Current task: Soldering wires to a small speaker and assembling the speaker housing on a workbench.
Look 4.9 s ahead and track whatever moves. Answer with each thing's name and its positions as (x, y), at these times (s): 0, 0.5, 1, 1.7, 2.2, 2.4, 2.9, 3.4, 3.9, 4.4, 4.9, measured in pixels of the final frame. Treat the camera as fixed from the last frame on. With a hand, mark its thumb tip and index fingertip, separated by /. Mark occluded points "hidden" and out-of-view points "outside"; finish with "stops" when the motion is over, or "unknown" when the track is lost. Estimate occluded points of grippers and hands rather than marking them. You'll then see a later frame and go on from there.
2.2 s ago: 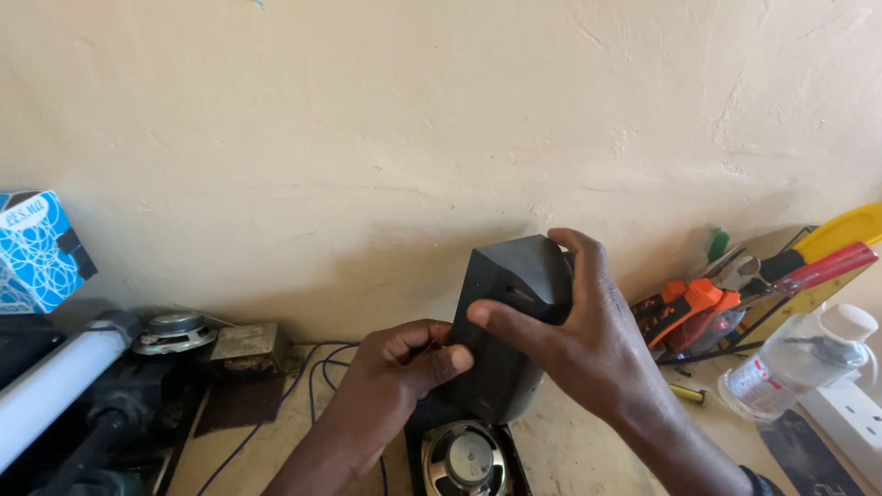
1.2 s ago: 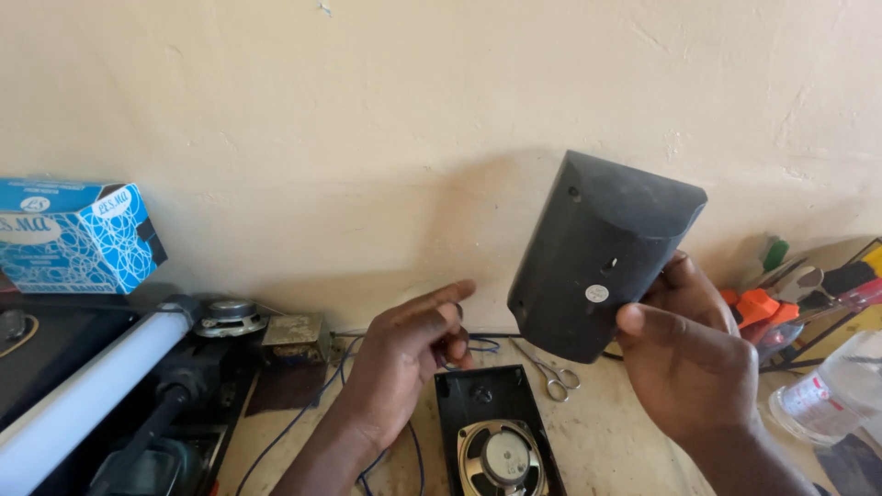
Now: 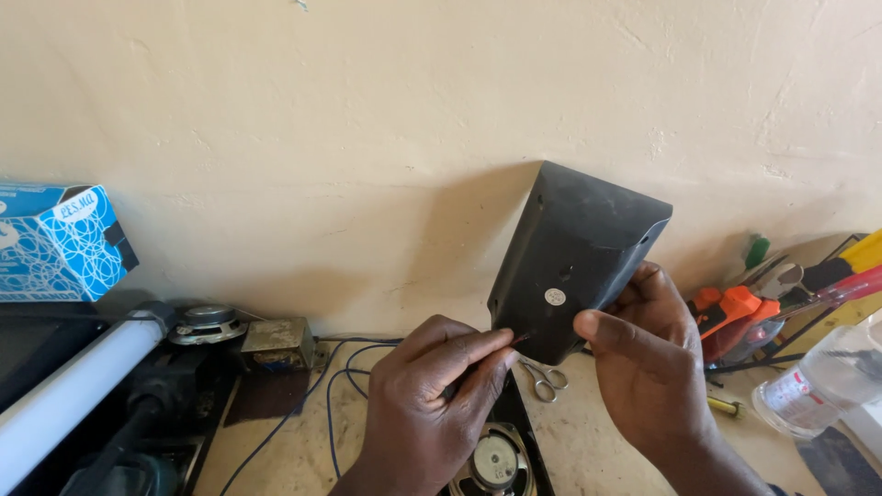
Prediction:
black plastic speaker back shell: (576, 262) (567, 266) (561, 269) (554, 274) (550, 274) (543, 275) (553, 266) (554, 267) (539, 269) (519, 269) (471, 312)
left hand: (512, 356)/(509, 328) (500, 357)/(503, 371) (503, 362)/(491, 388) (490, 361)/(486, 374) (492, 359)/(475, 376) (492, 361)/(484, 380) (504, 355)/(497, 344) (487, 351)/(483, 341) (487, 342)/(464, 342) (496, 349)/(467, 308) (504, 412)/(496, 306)
right hand: (588, 322)/(602, 278) (570, 332)/(594, 279) (562, 338)/(588, 285) (552, 345)/(578, 290) (541, 351)/(576, 295) (534, 356)/(573, 296) (539, 345)/(584, 290) (540, 346)/(582, 291) (527, 357)/(577, 307) (527, 361)/(572, 305) (520, 368)/(503, 358)

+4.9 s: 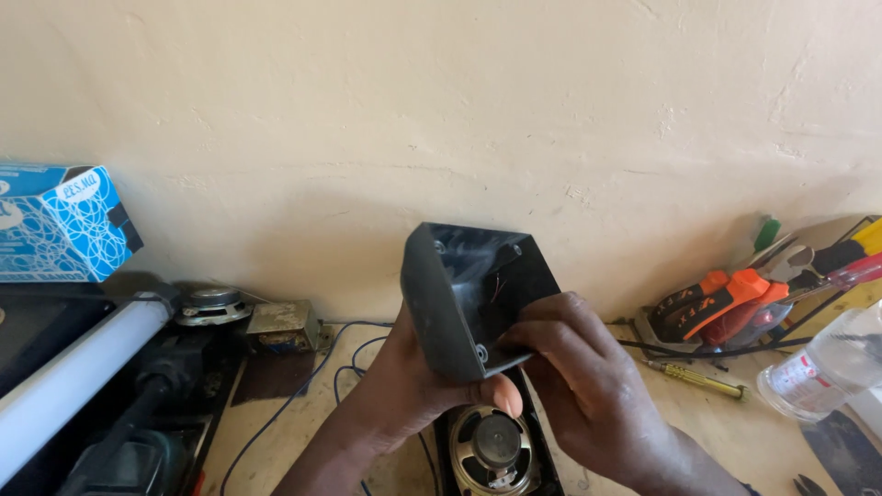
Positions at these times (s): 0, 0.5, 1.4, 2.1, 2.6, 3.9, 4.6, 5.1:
black plastic speaker back shell: (475, 296) (491, 309) (493, 320) (482, 326) (471, 322) (439, 361) stops
thin blue cable with red plug: (336, 378) (321, 380) (322, 378) (342, 451) (572, 278) (489, 274) (465, 298) (480, 282)
left hand: (509, 395)/(500, 290) (508, 398)/(493, 280) (490, 412)/(493, 286) (453, 410)/(468, 332) (445, 399)/(447, 325) (466, 350)/(475, 360) (463, 300)/(470, 316) (469, 315)/(482, 300)
right hand: (525, 352)/(508, 343) (544, 307)/(537, 289) (543, 323)/(542, 321) (566, 309)/(566, 310) (648, 275)/(636, 277) (556, 282)/(519, 242) (484, 323)/(470, 319) (501, 299)/(498, 282)

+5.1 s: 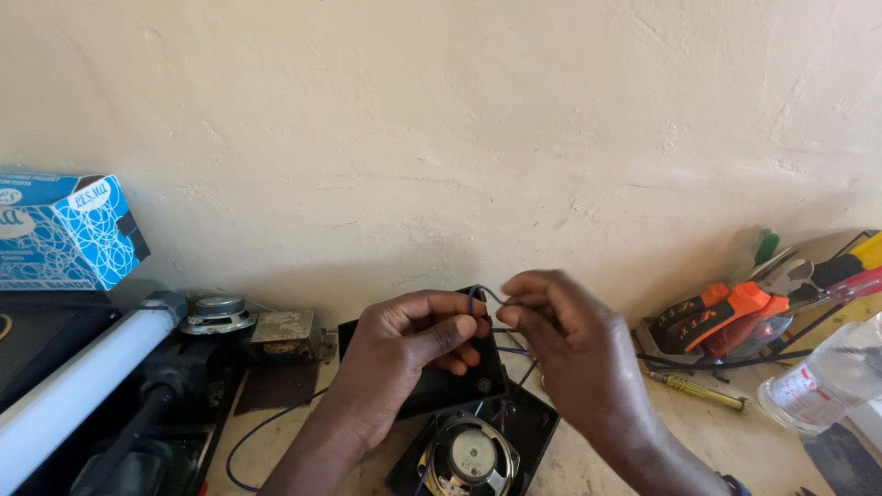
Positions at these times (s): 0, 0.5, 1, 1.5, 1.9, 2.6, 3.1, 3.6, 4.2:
thin blue cable with red plug: (485, 292) (487, 300) (495, 325) (494, 319) (489, 315) (489, 322) (483, 317) (492, 315) (504, 328)
right hand: (506, 309)/(503, 292) (505, 326)/(488, 301) (498, 337)/(492, 315) (510, 315)/(503, 313) (494, 342)/(486, 318) (498, 326)/(493, 328) (491, 319)/(496, 324) (502, 326)/(499, 325) (515, 317)/(532, 346)

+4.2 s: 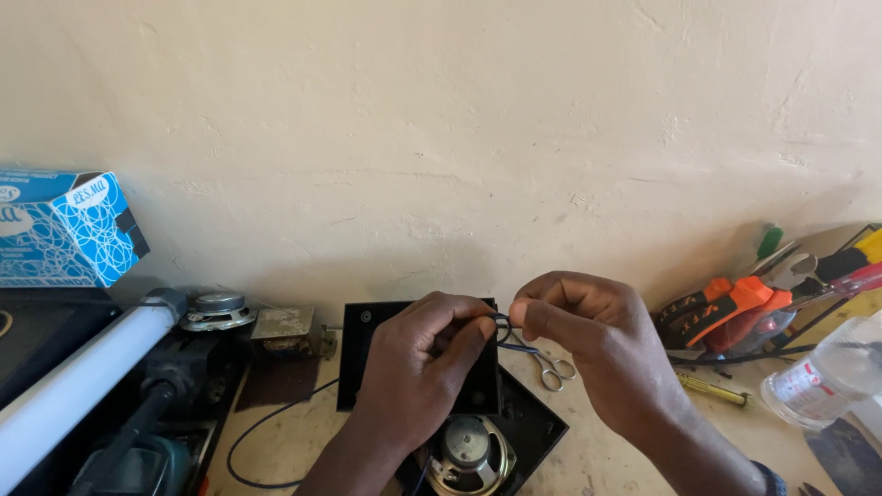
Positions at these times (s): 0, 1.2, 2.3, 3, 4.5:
left hand: (488, 328)/(497, 314) (484, 340)/(508, 293) (501, 349)/(489, 333) (480, 324)/(478, 331) (472, 320)/(476, 317)
right hand: (514, 313)/(532, 342) (577, 267)/(586, 282) (540, 288)/(552, 304) (545, 285)/(553, 301) (519, 324)/(511, 284)

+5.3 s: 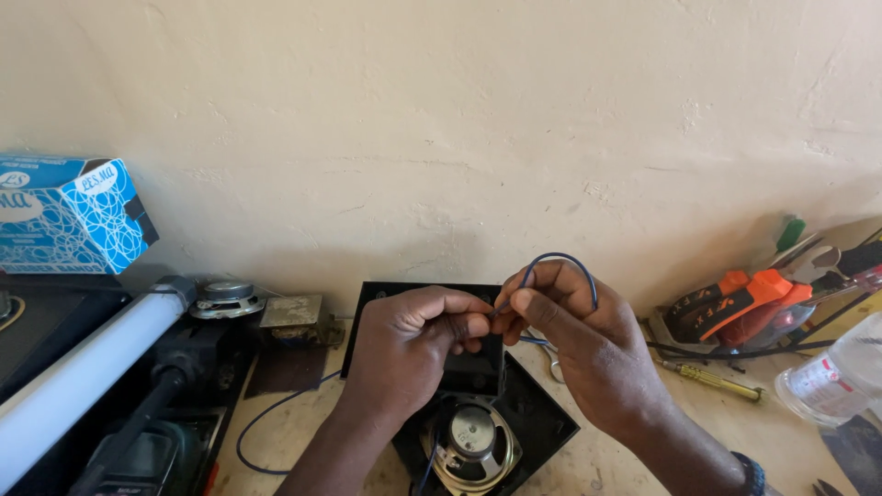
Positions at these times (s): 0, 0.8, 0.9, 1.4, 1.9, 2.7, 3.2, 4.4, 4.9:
black plastic speaker back shell: (444, 347) (444, 347) (444, 347) (444, 347) (444, 347) (461, 332) (483, 275) (423, 229) (459, 307)
speaker driver in black front panel: (482, 433) (482, 433) (482, 433) (482, 433) (482, 433) (482, 433) (482, 433) (488, 433) (530, 408)
thin blue cable with red plug: (529, 273) (530, 273) (534, 271) (513, 300) (506, 281) (442, 298) (432, 239) (459, 247) (544, 411)
left hand: (480, 318)/(492, 317) (494, 323)/(498, 304) (496, 325)/(500, 302) (492, 319)/(494, 307) (486, 301)/(485, 286) (441, 269)/(454, 270) (360, 259)/(389, 246) (464, 313)/(441, 234) (476, 412)/(478, 324)
right hand: (522, 297)/(509, 300) (521, 294)/(514, 300) (525, 292)/(515, 296) (531, 290)/(519, 292) (514, 304)/(513, 286) (496, 321)/(496, 297) (537, 303)/(526, 286) (514, 385)/(514, 356) (558, 337)/(541, 310)

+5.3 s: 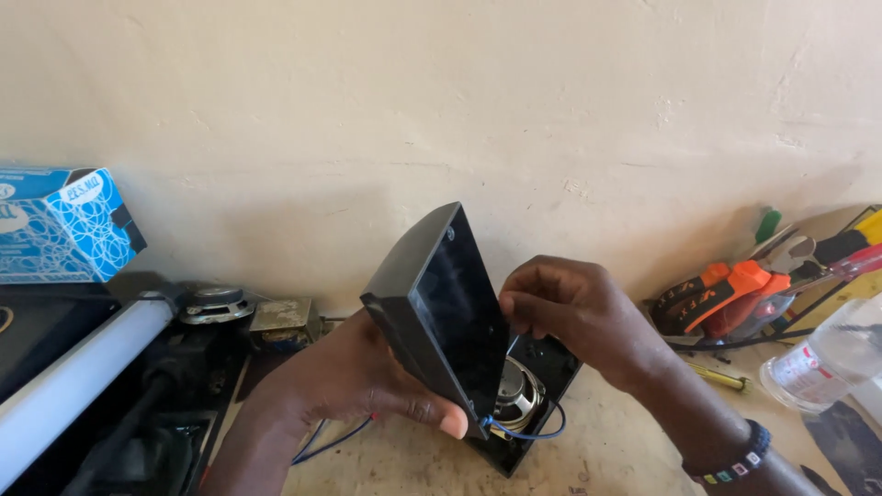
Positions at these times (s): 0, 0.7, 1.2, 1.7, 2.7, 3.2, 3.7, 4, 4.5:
black plastic speaker back shell: (441, 314) (412, 298) (421, 304) (428, 313) (441, 347) (508, 380) (525, 370) (489, 374) (449, 371)
thin blue cable with red plug: (524, 433) (442, 343) (478, 318) (325, 438) (239, 418) (229, 424) stops
left hand: (461, 427)/(463, 360) (442, 397)/(455, 332) (447, 388)/(458, 316) (447, 380)/(456, 302) (453, 363)/(457, 275) (446, 334)/(467, 295) (454, 311)/(463, 312) (448, 301)/(458, 320) (408, 296)/(412, 311)
right hand: (504, 301)/(504, 312) (511, 381)/(520, 370) (488, 331)/(489, 326) (490, 331)/(476, 317) (476, 324)/(484, 333) (507, 347)/(520, 362) (501, 337)/(527, 347) (500, 350)/(531, 357) (472, 345)/(477, 348)

